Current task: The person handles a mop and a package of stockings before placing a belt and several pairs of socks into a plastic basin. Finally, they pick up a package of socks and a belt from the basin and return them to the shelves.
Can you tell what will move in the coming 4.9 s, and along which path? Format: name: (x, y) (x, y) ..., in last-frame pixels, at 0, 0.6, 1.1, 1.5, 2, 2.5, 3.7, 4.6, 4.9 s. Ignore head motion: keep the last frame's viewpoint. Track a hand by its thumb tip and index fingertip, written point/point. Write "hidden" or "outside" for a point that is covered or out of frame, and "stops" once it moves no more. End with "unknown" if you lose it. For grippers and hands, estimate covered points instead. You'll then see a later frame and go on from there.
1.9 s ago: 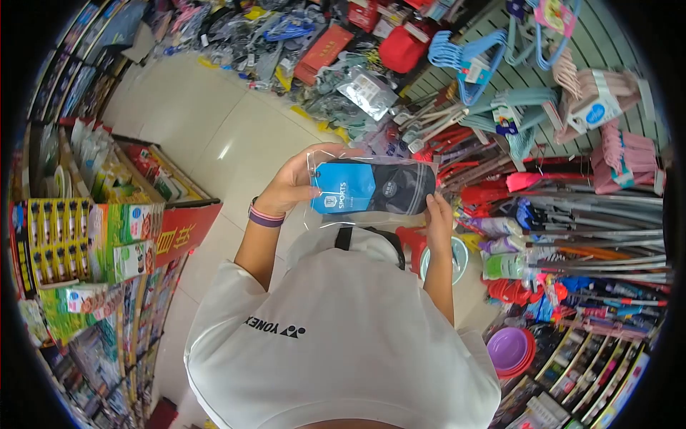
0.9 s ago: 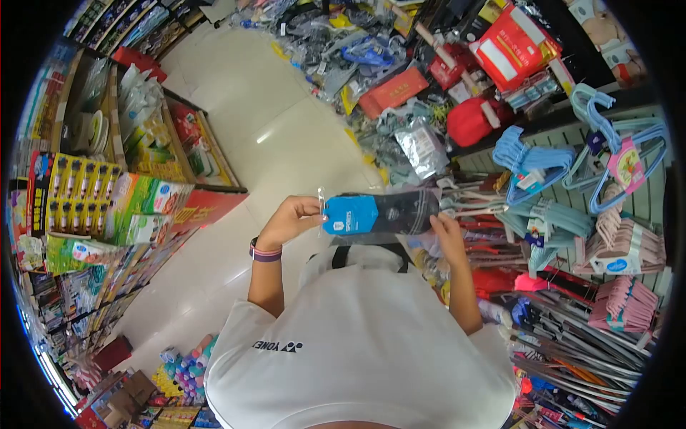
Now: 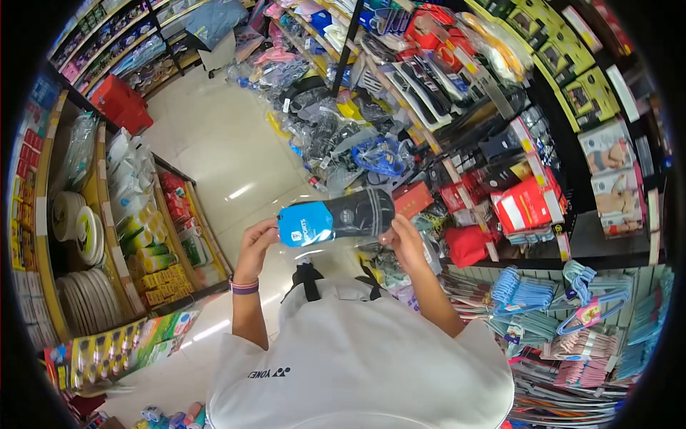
black sports socks pack with blue label: (336, 219) (412, 86) (435, 68) (443, 68) (443, 68) (443, 68) hidden hidden hidden
left hand: (275, 231)/(283, 223) (255, 158)/(264, 153) (285, 74)/(291, 75) (292, 71)/(298, 74) (284, 87)/(291, 88) (292, 120)/(299, 122) (420, 333)/(420, 334) (477, 372)/(477, 374) (485, 381)/(484, 384)
right hand: (398, 223)/(392, 219) (442, 119)/(437, 119) (464, 87)/(462, 90) (460, 93)/(458, 90) (443, 199)/(447, 193) (397, 306)/(405, 300) outside outside outside

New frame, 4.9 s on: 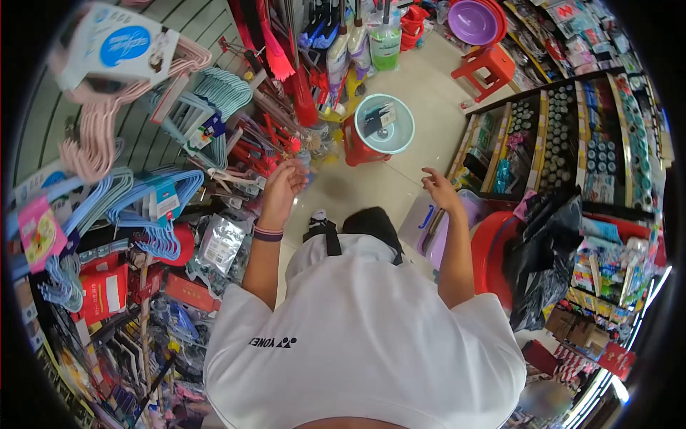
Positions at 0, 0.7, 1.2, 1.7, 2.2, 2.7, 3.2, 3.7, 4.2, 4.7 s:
dark socks pack with beige label: (378, 119) (378, 119) (382, 125) (419, 107) (372, 136) (290, 347) (281, 408) outside (223, 425) (179, 417)
left hand: (291, 168)/(299, 162) (374, 143)/(375, 144) (384, 147)/(386, 148) (413, 117)/(416, 119) (378, 177)/(371, 167) (294, 364)/(293, 356) (287, 424)/(287, 415) outside outside outside/(181, 425)
right hand: (425, 179)/(425, 170) (366, 132)/(362, 126) (376, 131)/(375, 133) (414, 105)/(414, 106) (377, 109)/(378, 110) (268, 359)/(250, 351) (258, 426)/(255, 427) outside (214, 425)/(226, 423) (181, 426)/(174, 421)

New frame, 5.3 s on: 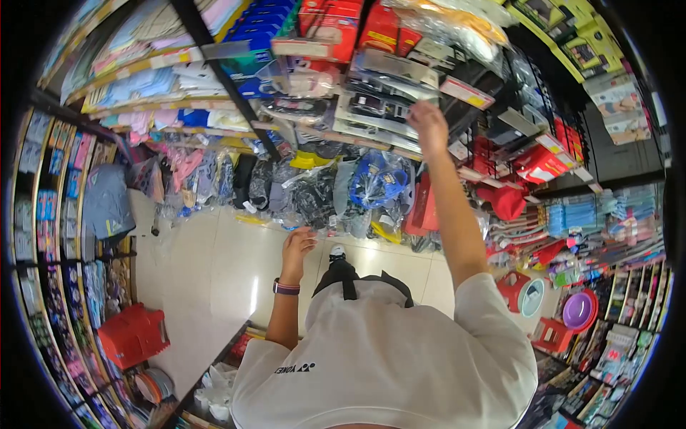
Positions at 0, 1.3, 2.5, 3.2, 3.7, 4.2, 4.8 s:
navy socks pack with yellow and white label: (531, 292) (531, 292) (531, 292) (531, 292) (535, 296) (566, 295) (549, 339)
left hand: (301, 234)/(308, 230) (525, 306)/(522, 307) (562, 283)/(561, 285) (550, 309)/(547, 310) (553, 310)/(550, 310) (567, 303)/(565, 302) (554, 347)/(551, 343)
right hand: (422, 112)/(422, 102) (475, 368)/(478, 363) (540, 325)/(539, 322) (535, 291)/(534, 289) (540, 296)/(537, 297) (570, 302)/(571, 301) (559, 338)/(563, 323)

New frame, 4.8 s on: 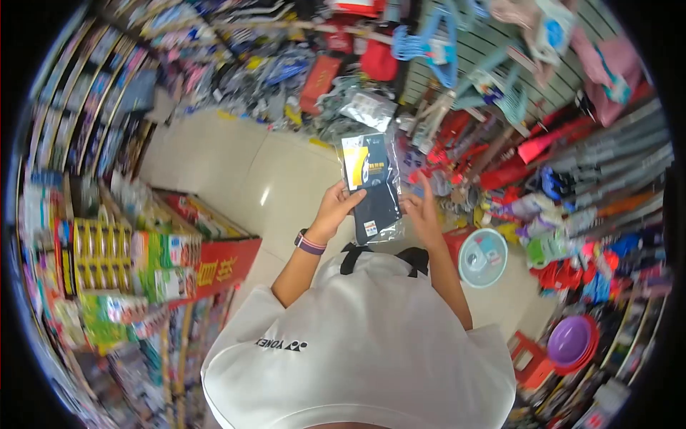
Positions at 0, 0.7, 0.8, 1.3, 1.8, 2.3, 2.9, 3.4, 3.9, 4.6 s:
navy socks pack with yellow and white label: (371, 187) (227, 182) (219, 175) (204, 116) (215, 60) (205, 32) outside hidden hidden hidden
left hand: (364, 193)/(364, 185) (209, 189)/(217, 185) (202, 182)/(210, 178) (194, 123)/(199, 123) (204, 66)/(209, 65) (198, 37)/(203, 36) (206, 57)/(213, 58) (239, 54)/(245, 57) (302, 82)/(307, 88) (364, 160)/(364, 165)
right hand: (406, 204)/(421, 175) (264, 164)/(259, 177) (251, 154)/(249, 165) (224, 103)/(226, 101) (227, 75)/(224, 78) (208, 45)/(213, 39) outside (297, 81)/(300, 87) (291, 227)/(294, 230) (302, 267)/(302, 266)

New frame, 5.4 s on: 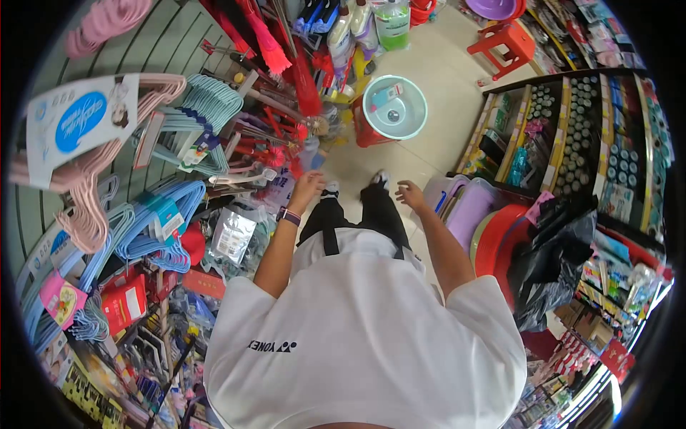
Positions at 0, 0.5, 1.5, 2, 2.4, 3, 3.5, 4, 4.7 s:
turquoise socks pack with white label: (385, 98) (385, 98) (385, 117) (339, 249) (279, 369) (276, 404) (218, 373) (175, 389) hidden
left hand: (318, 176)/(323, 174) (371, 136)/(372, 137) (379, 149)/(377, 145) (341, 274)/(341, 265) (298, 378)/(292, 373) (281, 408)/(280, 406) (245, 392)/(243, 387) (235, 401)/(233, 396) (218, 380)/(218, 374)
right hand: (400, 187)/(398, 184) (393, 106)/(390, 102) (399, 111)/(393, 111) (357, 245)/(335, 227) (320, 357)/(313, 352) (270, 397)/(272, 397) (215, 367)/(218, 368) (175, 386)/(178, 387) (193, 351)/(191, 345)

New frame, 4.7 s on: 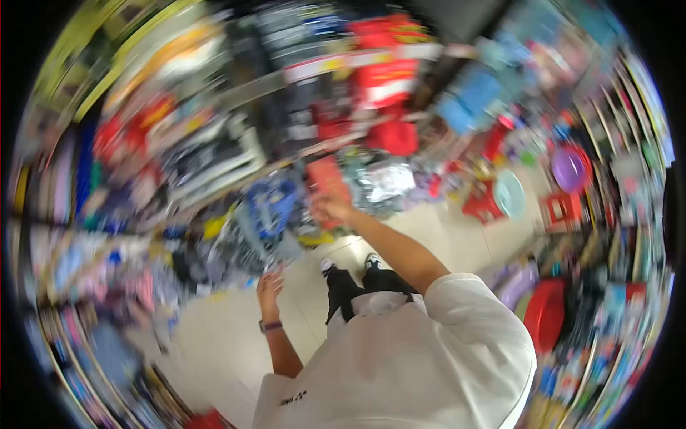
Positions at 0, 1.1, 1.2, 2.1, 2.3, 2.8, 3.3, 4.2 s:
left hand: (270, 278)/(272, 273) (507, 225)/(504, 226) (514, 224)/(510, 224) (544, 164)/(542, 164) (548, 168)/(546, 169) (565, 168)/(563, 170) (571, 165)/(569, 166) (566, 137)/(564, 138)
right hand: (317, 205)/(312, 200) (480, 318)/(475, 318) (488, 309)/(483, 308) (558, 217)/(555, 216) (561, 210)/(558, 209) (562, 207)/(559, 209) (571, 202)/(568, 203) (573, 167)/(570, 166)

